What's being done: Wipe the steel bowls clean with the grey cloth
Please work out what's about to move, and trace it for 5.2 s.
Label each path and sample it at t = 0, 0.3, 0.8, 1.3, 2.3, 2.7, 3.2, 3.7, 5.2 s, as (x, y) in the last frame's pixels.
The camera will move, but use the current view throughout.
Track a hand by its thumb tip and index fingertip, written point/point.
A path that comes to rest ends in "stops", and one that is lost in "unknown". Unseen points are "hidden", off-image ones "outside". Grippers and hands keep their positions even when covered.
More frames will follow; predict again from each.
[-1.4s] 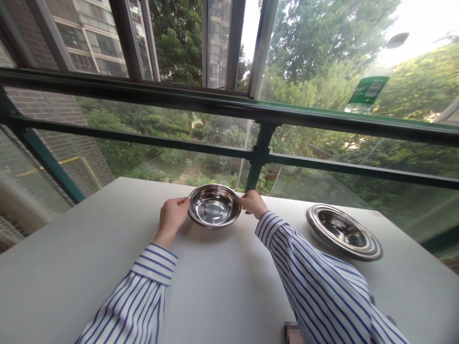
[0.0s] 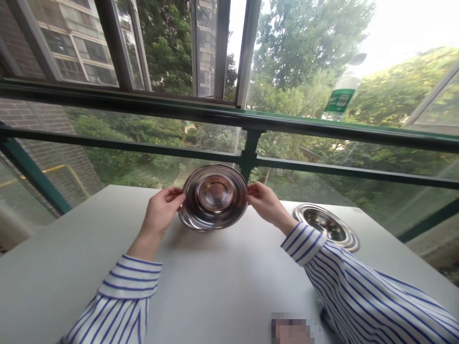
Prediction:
steel bowl: (214, 197) (230, 201) (266, 233) (274, 254) (279, 264) stops
grey cloth: (325, 315) (325, 315) (325, 315) (325, 315) (323, 294) (323, 272) (279, 231) (266, 210) (275, 223)
left hand: (190, 194)/(184, 193) (201, 197)/(195, 196) (230, 221)/(224, 220) (238, 238)/(232, 238) (230, 233)/(221, 228) (287, 258)/(277, 242) (275, 225)/(267, 217) (255, 200)/(251, 197) (267, 205)/(259, 203)
right hand: (246, 197)/(245, 193) (262, 201)/(260, 197) (287, 223)/(282, 221) (290, 239)/(283, 231) (330, 311)/(306, 277) (317, 263)/(303, 251) (285, 232)/(276, 213) (282, 204)/(278, 197) (276, 217)/(267, 202)

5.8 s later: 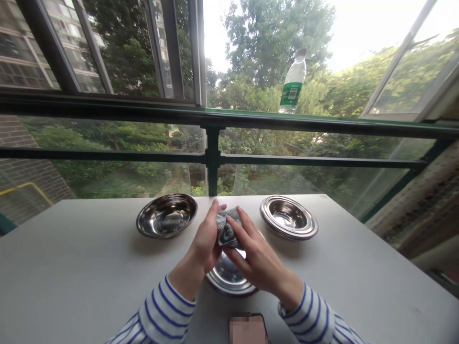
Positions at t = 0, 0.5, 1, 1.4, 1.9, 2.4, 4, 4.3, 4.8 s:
steel bowl: (232, 269) (232, 269) (235, 258) (225, 247) (227, 244) (226, 244) hidden (231, 246) (232, 247)
grey cloth: (229, 228) (258, 234) (261, 237) (242, 245) (216, 273) (214, 272) (208, 269) (231, 274) (227, 274)
left hand: (218, 200)/(229, 204) (204, 221)/(205, 226) (212, 251)/(213, 245) (201, 249)/(195, 231) (199, 248)/(201, 232) (193, 246)/(200, 234) unknown
right hand: (229, 250)/(226, 217) (265, 227)/(256, 220) (265, 237)/(264, 218) (256, 255)/(244, 240) (225, 293)/(216, 268) (226, 290)/(217, 264) (219, 291)/(207, 267) (235, 294)/(222, 275) (230, 293)/(218, 274)

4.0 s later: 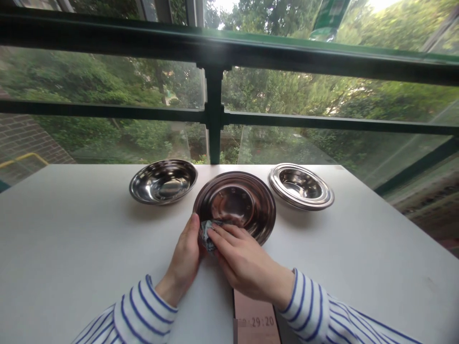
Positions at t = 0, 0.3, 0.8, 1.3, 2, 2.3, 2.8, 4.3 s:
grey cloth: (210, 235) (233, 240) (229, 240) (229, 220) (240, 207) (220, 231) (217, 232) (213, 237)
right hand: (221, 255)/(209, 233) (237, 257)/(224, 240) (232, 256)/(220, 240) (234, 233)/(226, 214) (244, 219)/(235, 205) (232, 237)/(218, 228) (232, 244)/(216, 236) (223, 253)/(211, 236)

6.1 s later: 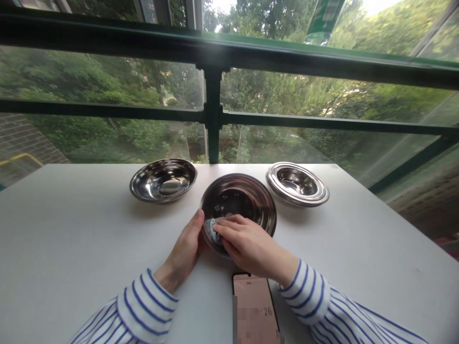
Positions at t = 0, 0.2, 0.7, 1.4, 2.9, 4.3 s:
grey cloth: (213, 231) (233, 208) (226, 235) (217, 225) (209, 235) (227, 240)
right hand: (223, 240)/(210, 230) (237, 218)/(229, 210) (232, 241)/(224, 244) (227, 237)/(216, 233) (217, 253)/(210, 231) (234, 257)/(222, 239)

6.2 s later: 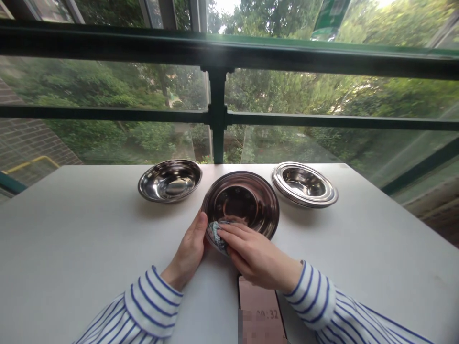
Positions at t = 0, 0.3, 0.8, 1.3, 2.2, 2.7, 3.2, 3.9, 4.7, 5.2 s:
grey cloth: (217, 236) (241, 236) (239, 240) (221, 239) (215, 234) (214, 238) (217, 242) (229, 236) (219, 237) (218, 236)
left hand: (205, 212)/(219, 205) (203, 211)/(215, 200) (203, 211)/(214, 200) (203, 212)/(214, 200) (204, 210)/(215, 202) (203, 209)/(215, 202) (199, 207)/(213, 201) (220, 221)/(218, 200) (210, 215)/(217, 198) (207, 215)/(215, 197)
right hand: (230, 252)/(215, 235) (246, 248)/(239, 247) (247, 249)/(244, 250) (230, 254)/(221, 242) (227, 251)/(219, 239) (225, 255)/(214, 237) (229, 262)/(217, 244) (240, 253)/(224, 234) (231, 253)/(218, 238) (230, 253)/(216, 237)

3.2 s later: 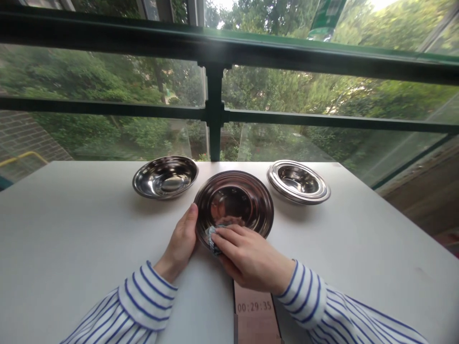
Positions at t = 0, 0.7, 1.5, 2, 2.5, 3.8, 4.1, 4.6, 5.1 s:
steel bowl: (234, 210) (242, 203) (239, 208) (237, 208) (237, 210) (246, 218) (246, 217) (237, 212) (236, 208)
grey cloth: (214, 239) (225, 233) (215, 234) (214, 233) (218, 237) (236, 208) (219, 226) (218, 228) (210, 229)
left hand: (196, 204)/(209, 198) (217, 218)/(215, 198) (207, 212)/(214, 196) (204, 212)/(212, 195) (202, 210)/(211, 196) (215, 215)/(220, 198) (213, 214)/(221, 199) (206, 210)/(211, 194) (203, 211)/(211, 195)
right hand: (226, 258)/(213, 240) (236, 250)/(221, 231) (227, 249)/(214, 234) (226, 249)/(213, 233) (232, 250)/(218, 240) (240, 218)/(229, 211) (228, 233)/(216, 228) (229, 240)/(220, 241) (218, 250)/(205, 230)

